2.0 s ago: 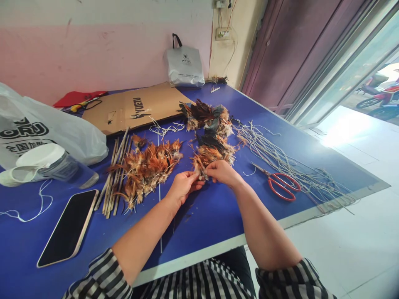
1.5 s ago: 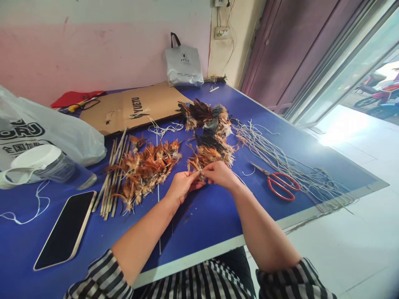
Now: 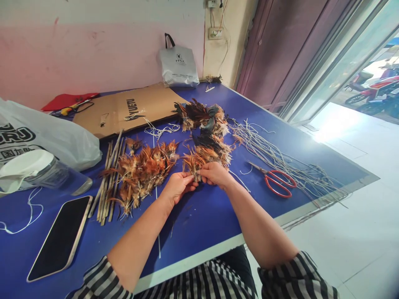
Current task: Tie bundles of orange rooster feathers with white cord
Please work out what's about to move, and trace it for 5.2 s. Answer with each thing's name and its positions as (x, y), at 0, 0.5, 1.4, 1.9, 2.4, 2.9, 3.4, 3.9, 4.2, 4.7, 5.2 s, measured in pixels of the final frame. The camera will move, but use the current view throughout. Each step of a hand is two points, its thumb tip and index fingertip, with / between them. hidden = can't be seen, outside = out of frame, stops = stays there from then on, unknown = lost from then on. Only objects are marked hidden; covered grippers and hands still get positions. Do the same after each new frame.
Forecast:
small bunch of orange rooster feathers: (194, 168) (192, 168) (178, 174) (177, 171) (169, 170) (181, 172) (184, 171) (186, 176) (188, 179) (177, 185) (180, 176)
left hand: (198, 177)/(198, 177) (199, 178)/(197, 178) (179, 186)/(177, 186) (171, 182)/(172, 182) (174, 182)/(176, 179) (185, 183)/(184, 183) (183, 183)/(182, 186) (186, 187)/(186, 194) (187, 189)/(186, 197) (182, 191)/(186, 195) (183, 186)/(182, 190)
right hand: (197, 172)/(203, 177) (195, 173)/(200, 179) (200, 168)/(199, 162) (199, 168)/(201, 172) (205, 170)/(205, 169) (187, 179)/(187, 179) (203, 156)/(203, 157) (179, 186)/(180, 180) (193, 164)/(194, 165) (177, 187)/(174, 186) (187, 171)/(188, 173)

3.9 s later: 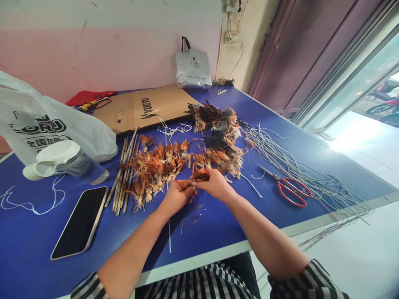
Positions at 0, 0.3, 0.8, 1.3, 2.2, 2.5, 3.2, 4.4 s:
small bunch of orange rooster feathers: (199, 175) (201, 178) (190, 183) (193, 175) (192, 172) (192, 172) (188, 175) (188, 178)
left hand: (198, 186)/(197, 193) (199, 188)/(197, 196) (194, 190)/(197, 194) (195, 185)/(194, 189) (195, 186)/(194, 187) (197, 187)/(196, 190) (191, 186)/(193, 186) (194, 188)/(195, 191)
right hand: (192, 184)/(192, 179) (206, 164)/(207, 166) (190, 186)/(187, 185) (201, 171)/(201, 173) (196, 177)/(197, 178) (197, 177)/(197, 178) (198, 177)/(197, 177) (197, 179)/(193, 179)

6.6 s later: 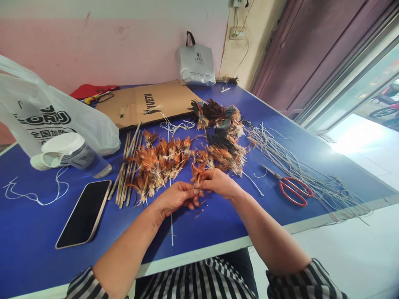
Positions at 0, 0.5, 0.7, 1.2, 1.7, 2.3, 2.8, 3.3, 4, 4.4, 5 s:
small bunch of orange rooster feathers: (199, 174) (201, 173) (200, 173) (187, 170) (188, 171) (183, 169) (173, 166) (177, 167) (187, 168) (185, 168) (189, 166)
left hand: (202, 191)/(200, 199) (200, 189)/(202, 193) (203, 188)/(203, 192) (192, 178)/(194, 180) (193, 179)/(195, 181) (189, 177)/(192, 177) (180, 172)/(181, 171) (185, 175)/(188, 173) (191, 180)/(193, 179) (189, 178)/(190, 178) (192, 176)/(193, 177)
right hand: (195, 185)/(195, 186) (198, 184)/(199, 185) (197, 183)/(195, 184) (195, 184)/(196, 174) (191, 185)/(197, 178) (193, 180)/(196, 176) (195, 157)/(198, 155) (198, 162)/(199, 164) (192, 175)/(193, 176) (214, 177)/(212, 176) (212, 182)/(200, 172)

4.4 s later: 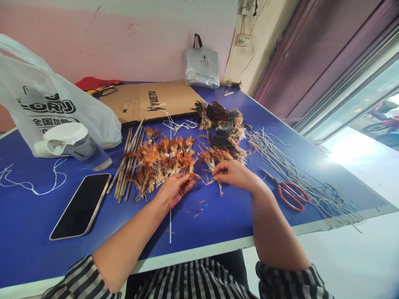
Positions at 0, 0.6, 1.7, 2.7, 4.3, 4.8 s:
small bunch of orange rooster feathers: (187, 166) (190, 165) (190, 165) (194, 172) (181, 155) (177, 158)
left hand: (190, 177)/(191, 176) (193, 175)/(194, 176) (192, 178)/(194, 176) (197, 185)/(198, 188) (185, 171)/(187, 172) (178, 171)/(179, 174)
right hand: (215, 177)/(213, 176) (212, 182)/(201, 171) (218, 180)/(215, 183) (201, 182)/(201, 184) (192, 175)/(190, 168) (187, 182)/(186, 183)

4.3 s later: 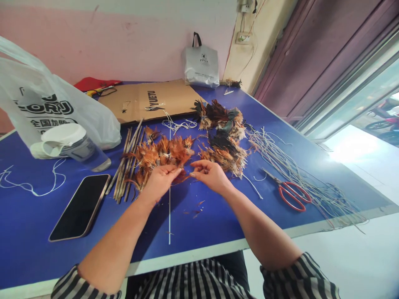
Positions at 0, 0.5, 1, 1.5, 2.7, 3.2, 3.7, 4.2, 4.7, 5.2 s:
small bunch of orange rooster feathers: (180, 155) (176, 159) (182, 168) (186, 171) (190, 166) (178, 161) (179, 163) (186, 169) (177, 164) (172, 163)
single tan and orange feather: hidden hidden hidden hidden hidden hidden hidden (186, 205) (186, 205) (150, 246)
left hand: (184, 171)/(186, 173) (177, 172)/(178, 175) (185, 180)/(184, 185) (186, 183)/(182, 187) (194, 182)/(191, 186) (186, 173)/(186, 176) (187, 176)/(187, 178) (194, 182)/(195, 184) (184, 175)/(186, 176) (181, 171)/(183, 170)
right hand: (191, 175)/(190, 168) (187, 182)/(185, 184) (196, 181)/(194, 184) (197, 179)/(196, 182) (191, 173)/(193, 176) (203, 177)/(200, 176) (196, 180)/(195, 183) (196, 169)/(197, 173) (195, 183)/(193, 182) (161, 247)/(151, 252)

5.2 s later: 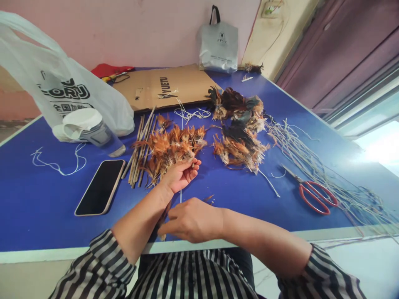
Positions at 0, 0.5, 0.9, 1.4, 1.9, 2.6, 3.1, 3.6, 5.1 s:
small bunch of orange rooster feathers: (185, 153) (187, 151) (187, 152) (198, 158) (195, 154) (155, 141) (181, 149) (192, 153) (214, 149)
single tan and orange feather: (163, 230) (171, 211) (198, 187) (209, 178) hidden hidden hidden hidden hidden
left hand: (193, 161)/(195, 161) (193, 162)/(196, 163) (191, 161)/(195, 161) (203, 170)/(205, 172) (197, 164)/(198, 168) (168, 145)/(168, 144) (190, 159)/(193, 159) (201, 166)/(204, 166) (219, 159)/(221, 159)
right hand: (173, 233)/(163, 236) (175, 220)/(178, 220) (202, 184)/(200, 188) (208, 175)/(209, 176) (207, 168)/(209, 169) (161, 196)/(166, 192) (210, 177)/(206, 179) (223, 161)/(228, 161) (232, 162)/(230, 165)

